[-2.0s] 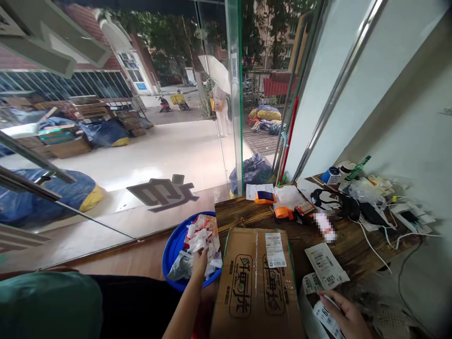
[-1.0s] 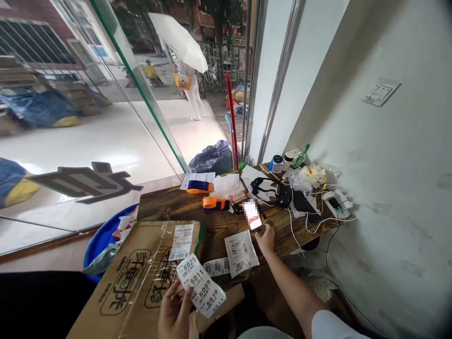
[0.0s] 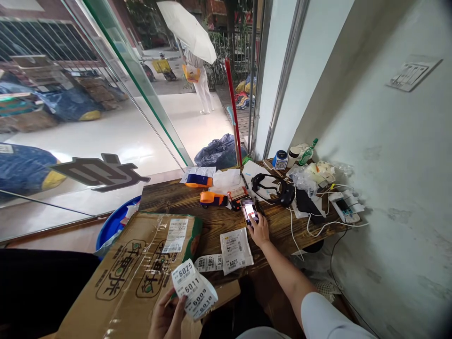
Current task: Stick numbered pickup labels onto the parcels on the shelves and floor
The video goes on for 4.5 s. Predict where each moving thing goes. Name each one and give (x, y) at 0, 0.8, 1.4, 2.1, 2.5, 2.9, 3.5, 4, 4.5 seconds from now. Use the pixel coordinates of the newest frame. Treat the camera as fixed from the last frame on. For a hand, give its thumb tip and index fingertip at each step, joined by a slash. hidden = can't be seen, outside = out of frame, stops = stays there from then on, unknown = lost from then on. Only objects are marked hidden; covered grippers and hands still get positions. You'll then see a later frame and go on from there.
smartphone: (249, 211) (249, 211) (254, 230) (256, 241) (258, 250) (277, 254) (284, 260) (274, 260) (264, 260)
strip of numbered pickup labels: (196, 289) (193, 289) (199, 282) (215, 262) (223, 254) (219, 252) (214, 236) (210, 243) (210, 243)
left hand: (184, 297)/(176, 286) (182, 296)/(175, 288) (191, 286)/(182, 279) unknown
right hand: (251, 225)/(250, 215) (247, 222)/(257, 209) (254, 233)/(256, 221) (259, 244)/(258, 229) (266, 246)/(262, 237) (289, 249)/(281, 243) (292, 252)/(287, 247) unknown

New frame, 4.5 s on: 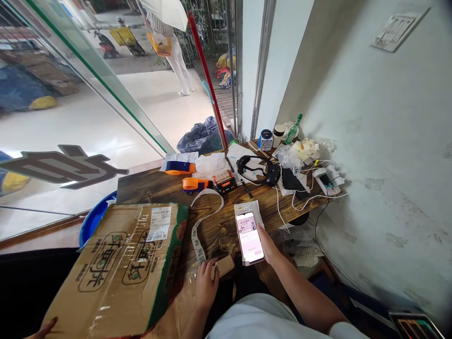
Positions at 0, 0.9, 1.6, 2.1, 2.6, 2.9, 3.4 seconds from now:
smartphone: (249, 237) (249, 238) (261, 238) (230, 254) (163, 293) (160, 295) (154, 302)
small white mailer parcel: (246, 209) (246, 209) (246, 216) (131, 286) (120, 285) (121, 286) (119, 281)
left hand: (216, 267)/(218, 260) (236, 218)/(242, 224) (245, 229)/(242, 230) (121, 276)/(127, 259) (124, 265)/(130, 241) (124, 265)/(129, 240) (108, 268)/(122, 250)
right hand: (257, 223)/(247, 224) (258, 224)/(248, 224) (266, 228)/(259, 228) (236, 244)/(228, 245) (174, 278)/(163, 284) (171, 281)/(163, 284) (164, 288)/(158, 286)

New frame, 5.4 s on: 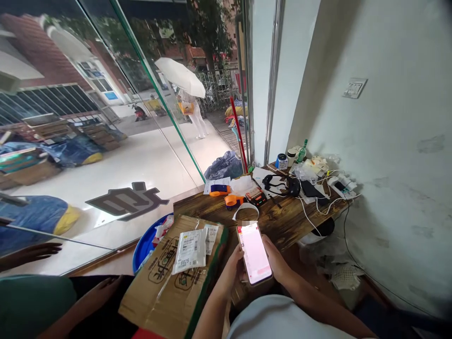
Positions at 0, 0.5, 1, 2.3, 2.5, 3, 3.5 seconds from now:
smartphone: hidden (277, 242) (285, 240) stops

